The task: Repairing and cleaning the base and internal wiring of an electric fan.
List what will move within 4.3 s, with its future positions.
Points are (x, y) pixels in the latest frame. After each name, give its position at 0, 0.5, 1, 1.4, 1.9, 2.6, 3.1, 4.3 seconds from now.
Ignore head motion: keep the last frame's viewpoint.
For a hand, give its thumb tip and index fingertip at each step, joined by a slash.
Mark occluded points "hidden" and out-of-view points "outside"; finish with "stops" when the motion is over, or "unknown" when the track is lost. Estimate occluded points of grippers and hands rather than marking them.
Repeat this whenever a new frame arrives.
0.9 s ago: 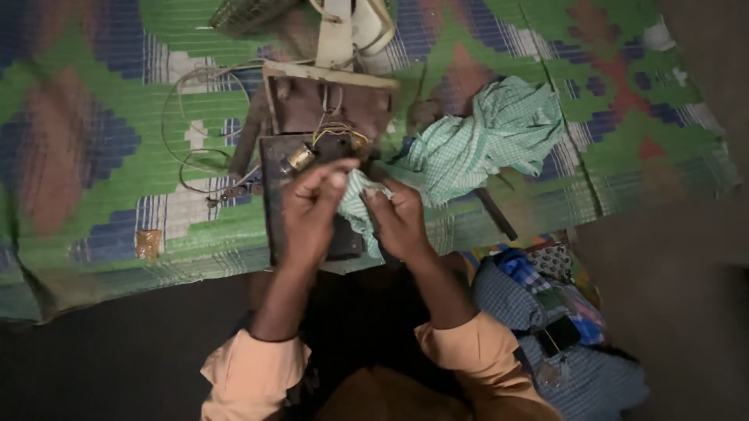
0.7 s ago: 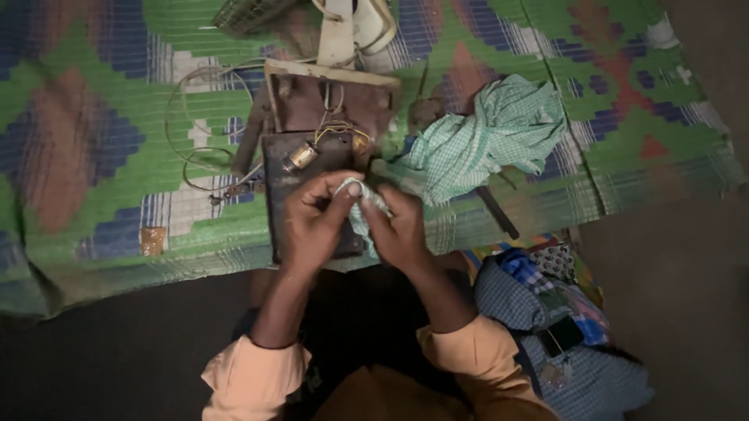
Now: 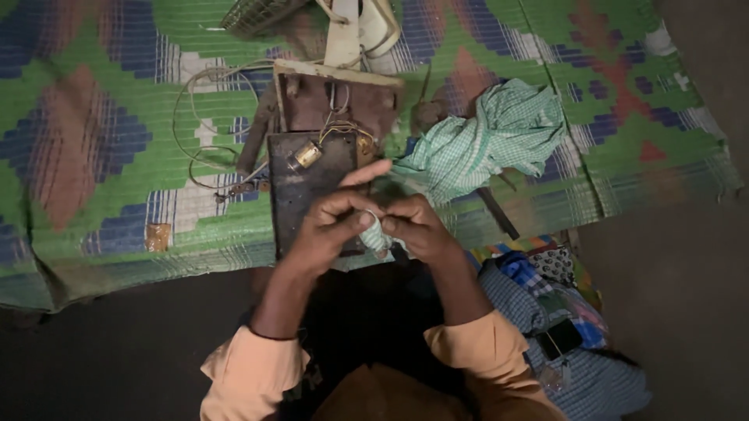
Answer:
green checked cloth: (462, 156) (464, 156) (466, 157) (464, 161) (482, 150) (463, 154) (469, 148) (474, 150)
black-handled tool: (398, 250) (401, 257) (405, 264) (412, 252) (431, 211) (389, 196) (407, 183) (385, 196)
left hand: (371, 216)/(379, 218) (364, 178)/(378, 171) (371, 199)/(387, 209) (345, 177)/(365, 181) (204, 168)/(196, 162) (215, 166)/(213, 166) (214, 166)/(212, 167) (222, 168)/(220, 165)
right hand: (384, 224)/(375, 231) (371, 195)/(361, 183) (395, 214)/(373, 212) (378, 212)/(359, 200) (400, 143)/(391, 108) (378, 145)/(370, 113) (397, 138)/(390, 105) (381, 143)/(370, 114)

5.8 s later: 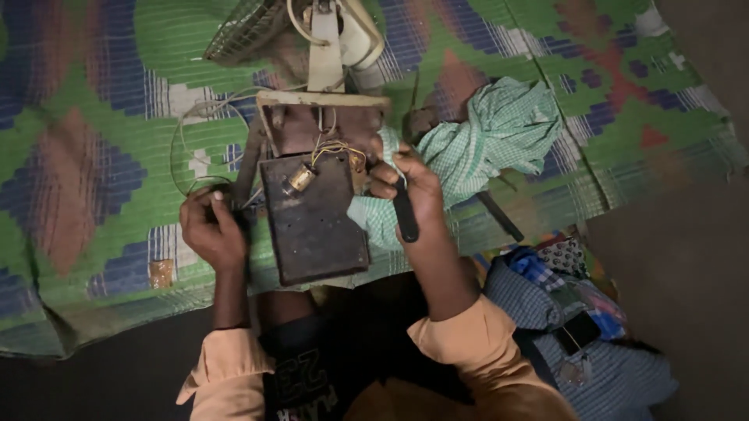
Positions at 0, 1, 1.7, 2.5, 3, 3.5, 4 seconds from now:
green checked cloth: (466, 154) (459, 157) (448, 161) (449, 163) (438, 170) (429, 172) (423, 178)
black-handled tool: (403, 206) (356, 195) (326, 200) (310, 197) (327, 203) (305, 216) (293, 220)
right hand: (400, 160)/(399, 147) (370, 147)/(380, 117) (338, 153)/(347, 117) (324, 158)/(340, 124) (340, 155)/(358, 122) (294, 168)/(291, 138) (285, 165)/(292, 129)

